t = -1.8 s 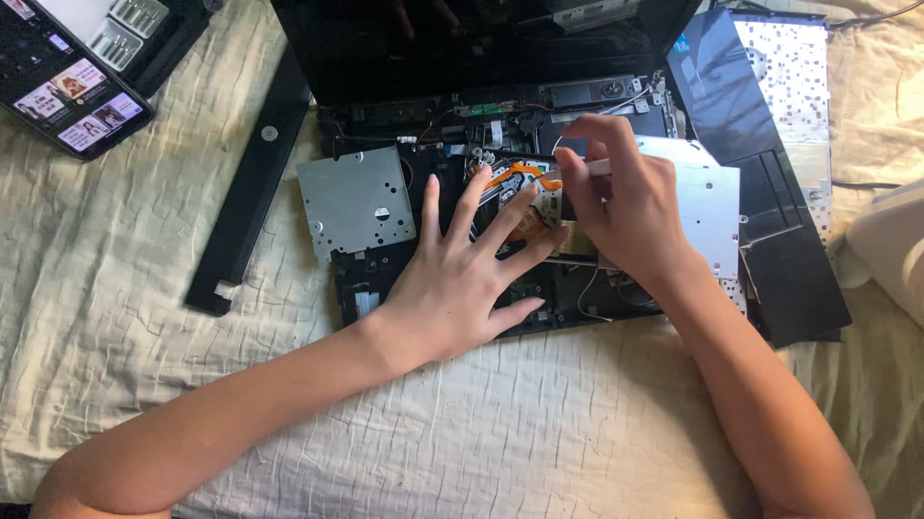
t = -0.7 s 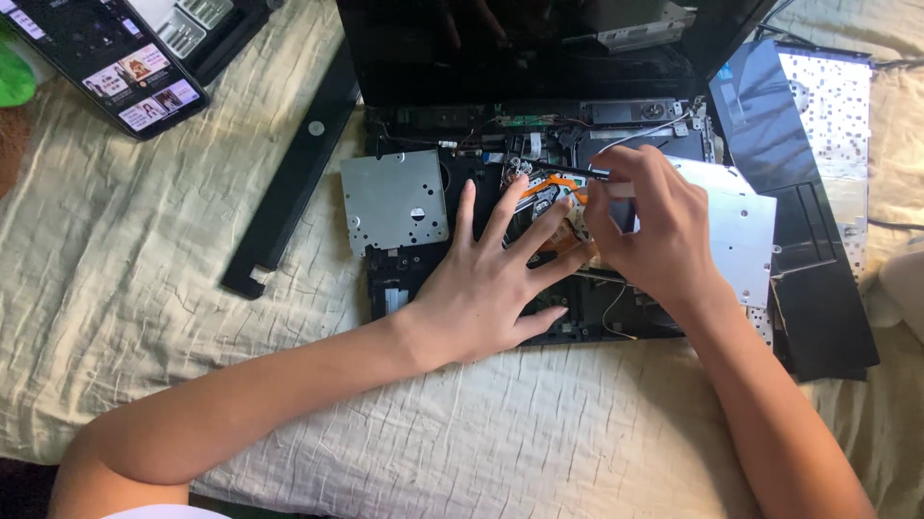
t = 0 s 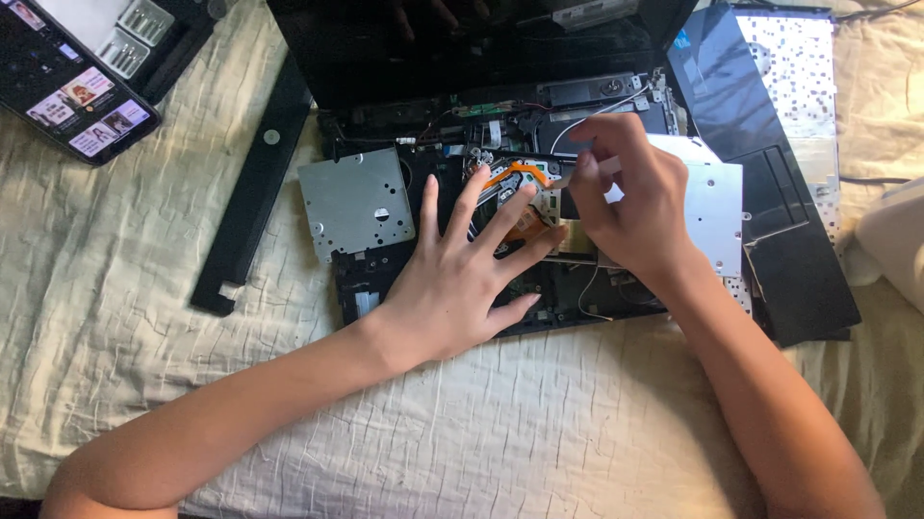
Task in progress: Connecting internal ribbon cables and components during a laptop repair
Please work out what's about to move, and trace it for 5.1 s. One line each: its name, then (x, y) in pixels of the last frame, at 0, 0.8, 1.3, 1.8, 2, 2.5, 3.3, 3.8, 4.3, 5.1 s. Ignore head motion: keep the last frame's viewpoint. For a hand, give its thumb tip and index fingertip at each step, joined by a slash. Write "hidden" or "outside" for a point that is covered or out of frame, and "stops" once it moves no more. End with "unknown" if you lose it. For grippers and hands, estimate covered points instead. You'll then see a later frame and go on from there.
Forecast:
right hand: (589, 154)/(578, 140) (562, 156)/(575, 137) (559, 156)/(572, 135) (571, 163)/(567, 128) (567, 152)/(569, 134) (573, 156)/(565, 120) (561, 163)/(558, 128) (563, 158)/(569, 130) (576, 149)/(584, 129) (581, 146)/(579, 141)

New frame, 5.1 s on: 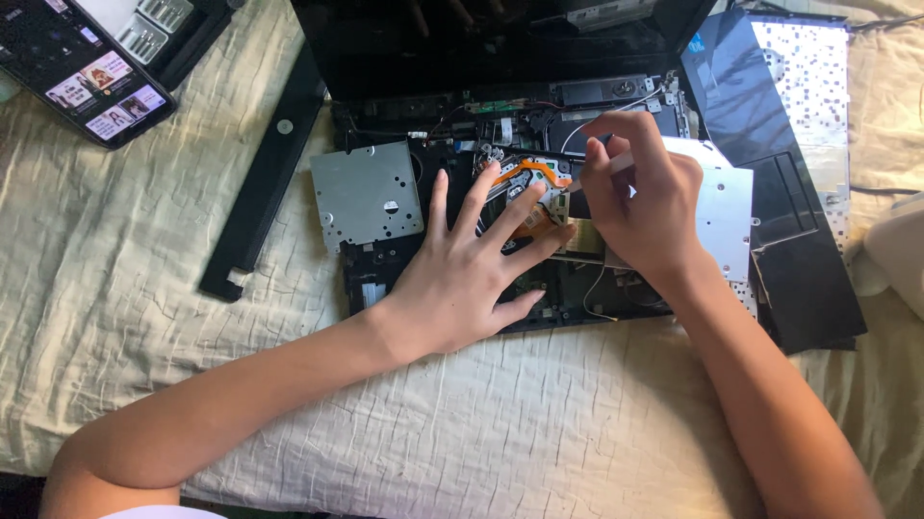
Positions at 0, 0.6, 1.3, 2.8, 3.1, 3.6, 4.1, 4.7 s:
small white screwdriver: (612, 166) (609, 166) (599, 172) (589, 184) (599, 164) (587, 180) (578, 192) (580, 182)
right hand: (592, 144)/(590, 139) (588, 147)/(586, 140) (568, 159)/(585, 125) (573, 179)/(562, 148) (564, 165)/(600, 127) (574, 173)/(568, 139) (598, 160)/(576, 143) (586, 148)/(586, 134)

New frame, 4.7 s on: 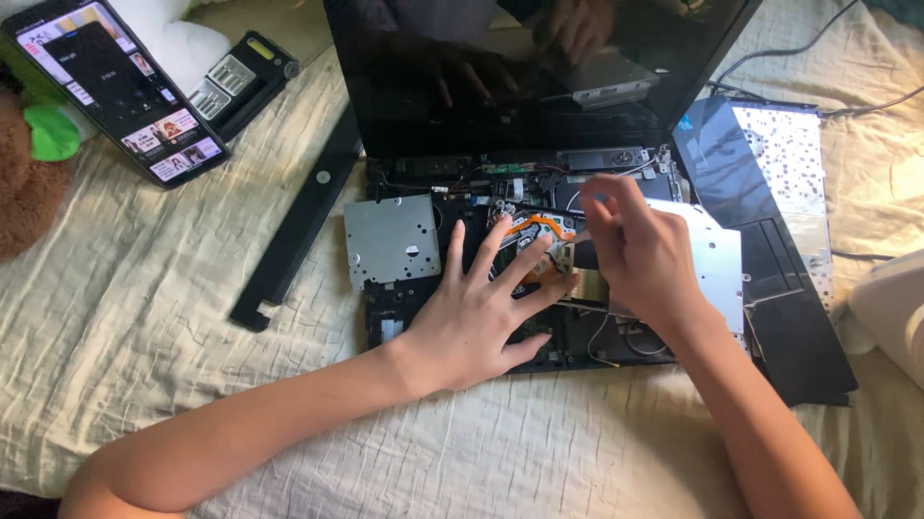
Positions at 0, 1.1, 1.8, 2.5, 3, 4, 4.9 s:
right hand: (590, 207)/(590, 196) (582, 230)/(579, 210) (574, 240)/(576, 225) (584, 251)/(563, 210) (574, 249)/(572, 214) (575, 247)/(571, 208) (577, 253)/(555, 228)

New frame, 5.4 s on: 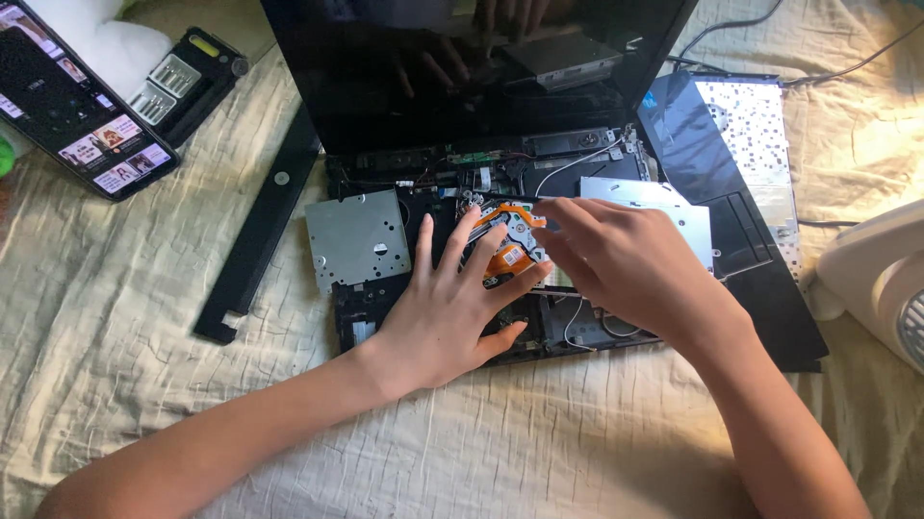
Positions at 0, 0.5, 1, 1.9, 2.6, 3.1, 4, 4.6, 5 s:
left hand: (526, 327)/(554, 260) (526, 327)/(548, 262) (526, 327)/(552, 259) (520, 321)/(540, 263) (524, 324)/(548, 262) (524, 322)/(542, 261) (530, 320)/(517, 230) (524, 321)/(519, 250) (525, 320)/(526, 256)
right hand: (539, 239)/(551, 228) (549, 245)/(525, 209) (537, 241)/(527, 205) (549, 290)/(578, 295) (548, 286)/(537, 261) (545, 272)/(571, 266) (551, 281)/(556, 260) (548, 286)/(526, 247) (544, 278)/(551, 263)

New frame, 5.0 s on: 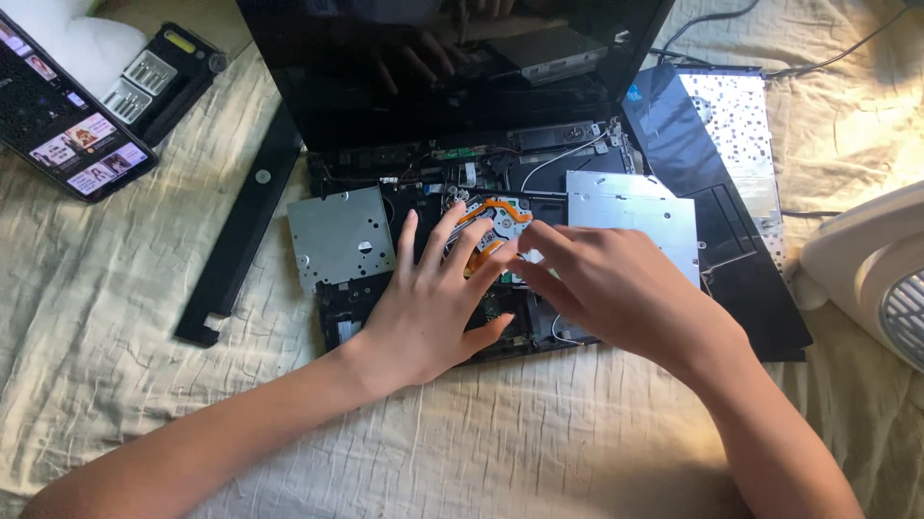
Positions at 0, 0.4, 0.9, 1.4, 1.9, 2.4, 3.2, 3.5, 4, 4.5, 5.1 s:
right hand: (527, 273)/(534, 258) (520, 274)/(526, 247) (521, 270)/(514, 239) (524, 261)/(517, 237) (533, 268)/(529, 239) (522, 272)/(535, 256) (540, 281)/(520, 260) (540, 278)/(518, 258) (535, 277)/(541, 268) (536, 271)/(566, 273) (537, 277)/(520, 251)

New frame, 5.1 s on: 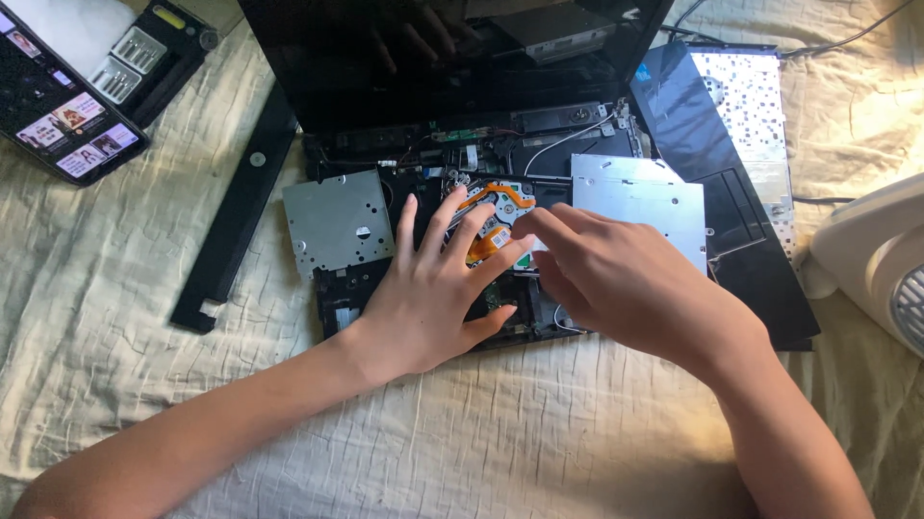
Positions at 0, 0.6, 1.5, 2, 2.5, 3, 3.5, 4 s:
small white screwdriver: (534, 248) (533, 249) (529, 250) (517, 249) (513, 253) (523, 244) (522, 244) (509, 255)
left hand: (514, 310)/(529, 239) (505, 307)/(522, 243) (508, 307)/(522, 246) (506, 305)/(501, 258) (510, 305)/(507, 213) (520, 304)/(492, 190) (429, 190)/(446, 173) (450, 270)/(460, 167)
right hand: (539, 266)/(522, 238) (536, 261)/(537, 253) (533, 268)/(513, 248) (521, 265)/(515, 253) (520, 271)/(501, 243) (521, 262)/(518, 248) (519, 260)/(513, 244) (515, 271)/(494, 244)

